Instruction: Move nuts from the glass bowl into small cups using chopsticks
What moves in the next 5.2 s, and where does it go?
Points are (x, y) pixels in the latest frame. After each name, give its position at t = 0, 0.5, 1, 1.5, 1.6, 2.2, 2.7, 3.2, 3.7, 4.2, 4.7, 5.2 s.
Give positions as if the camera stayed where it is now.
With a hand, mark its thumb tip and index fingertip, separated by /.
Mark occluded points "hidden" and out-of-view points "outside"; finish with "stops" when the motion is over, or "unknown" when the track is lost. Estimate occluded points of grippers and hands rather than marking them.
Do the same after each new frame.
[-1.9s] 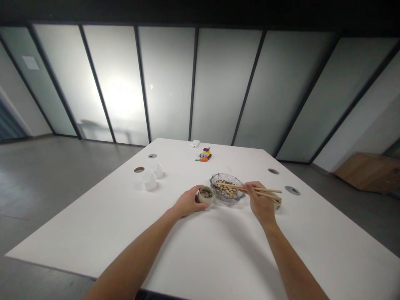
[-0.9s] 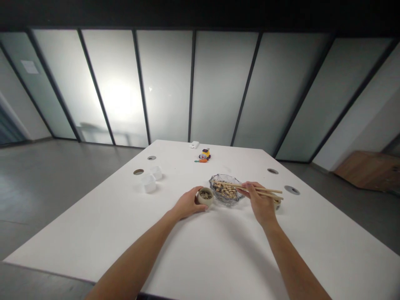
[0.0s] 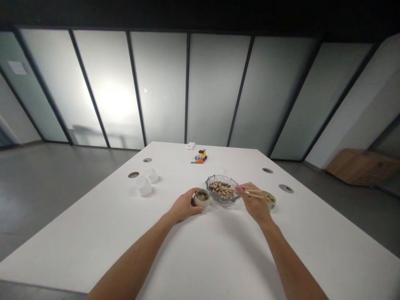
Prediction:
pair of wooden chopsticks: (246, 193) (244, 190) (239, 194) (247, 190) (248, 190) (241, 193) (242, 193) (238, 193) (241, 191) (236, 193) (249, 188) (251, 191)

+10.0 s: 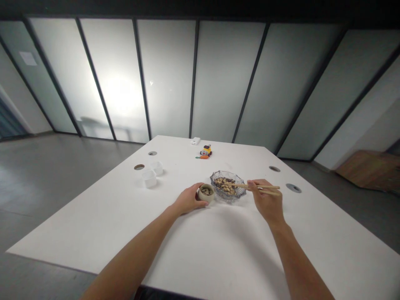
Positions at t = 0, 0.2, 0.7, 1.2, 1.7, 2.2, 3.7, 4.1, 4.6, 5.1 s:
pair of wooden chopsticks: (256, 187) (253, 189) (249, 189) (250, 189) (259, 186) (258, 187) (256, 181) (252, 180) (251, 185) (247, 191)
right hand: (249, 182)/(247, 186) (247, 183)/(247, 188) (247, 183)/(247, 188) (245, 183)/(245, 188) (253, 179)/(249, 183) (253, 181)/(251, 186) (248, 172)/(248, 181) (247, 172)/(246, 179) (248, 177)/(244, 184) (241, 184)/(239, 191)

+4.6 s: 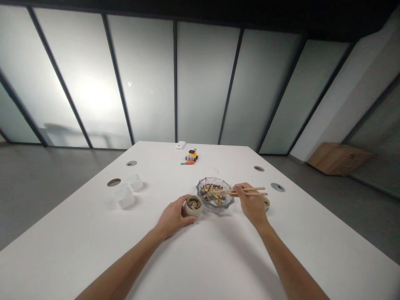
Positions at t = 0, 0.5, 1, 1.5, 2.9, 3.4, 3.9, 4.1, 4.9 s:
pair of wooden chopsticks: (239, 192) (236, 199) (230, 201) (235, 197) (238, 194) (238, 195) (240, 195) stops
right hand: (235, 184)/(232, 191) (229, 193)/(227, 199) (225, 197)/(222, 201) (232, 189)/(230, 194) (237, 186)/(232, 191) (230, 191)/(228, 194) (232, 190)/(231, 194) (238, 185)/(234, 189) (234, 188)/(233, 192)

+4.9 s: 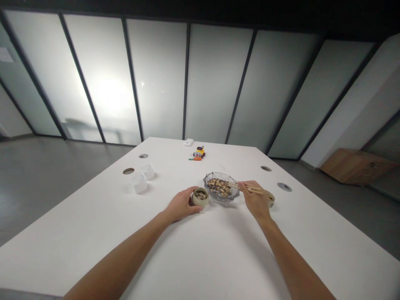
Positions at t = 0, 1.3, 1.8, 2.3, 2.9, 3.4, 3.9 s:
pair of wooden chopsticks: (247, 187) (246, 189) (255, 186) (247, 188) stops
right hand: (240, 183)/(238, 188) (240, 183)/(240, 190) (248, 178)/(245, 183) (241, 180)/(239, 187) stops

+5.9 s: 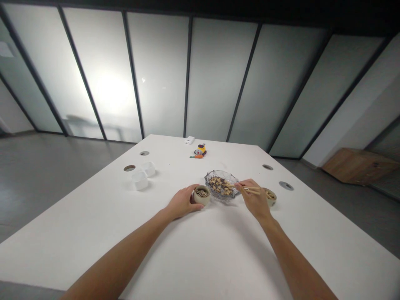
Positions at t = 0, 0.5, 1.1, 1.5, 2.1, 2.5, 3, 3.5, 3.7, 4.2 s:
pair of wooden chopsticks: (246, 188) (256, 184) (257, 185) (240, 188) (244, 186) (251, 185) (247, 185) (245, 187) (253, 184) (257, 182)
right hand: (236, 184)/(236, 188) (250, 176)/(248, 180) (251, 175)/(249, 182) (233, 184)/(230, 188) (240, 179)/(238, 185) (248, 178)/(245, 182) (241, 181)/(239, 186) (239, 181)/(237, 187) (246, 178)/(244, 183) (252, 175)/(248, 180)

